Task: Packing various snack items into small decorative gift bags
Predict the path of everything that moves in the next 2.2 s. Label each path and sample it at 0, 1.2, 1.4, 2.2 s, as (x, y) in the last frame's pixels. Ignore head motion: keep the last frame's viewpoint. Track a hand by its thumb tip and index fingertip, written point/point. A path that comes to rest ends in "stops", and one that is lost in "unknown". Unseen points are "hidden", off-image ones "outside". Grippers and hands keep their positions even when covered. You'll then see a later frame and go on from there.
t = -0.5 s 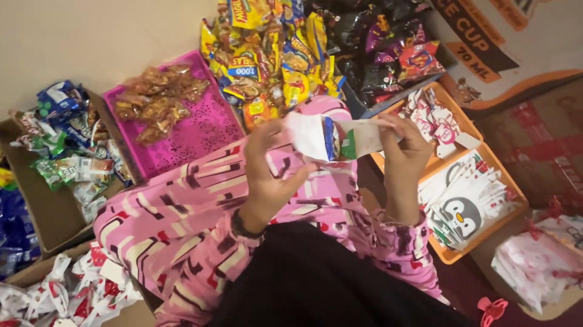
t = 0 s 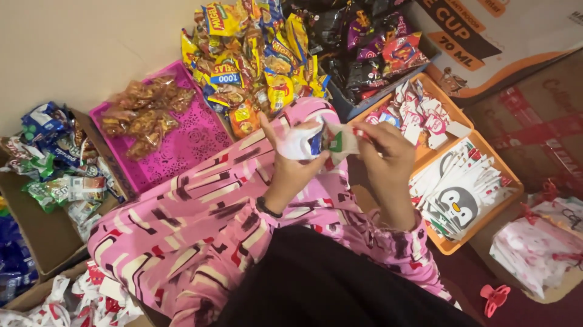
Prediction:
small white printed gift bag with snacks inside: (314, 142) (332, 157) (349, 156) (330, 160)
left hand: (335, 157)/(286, 122) (337, 172)/(313, 131) (346, 187)/(322, 133) (333, 175)/(324, 149)
right hand: (361, 139)/(356, 126) (368, 141)/(365, 132) (391, 135)/(385, 126) (448, 135)/(445, 131)

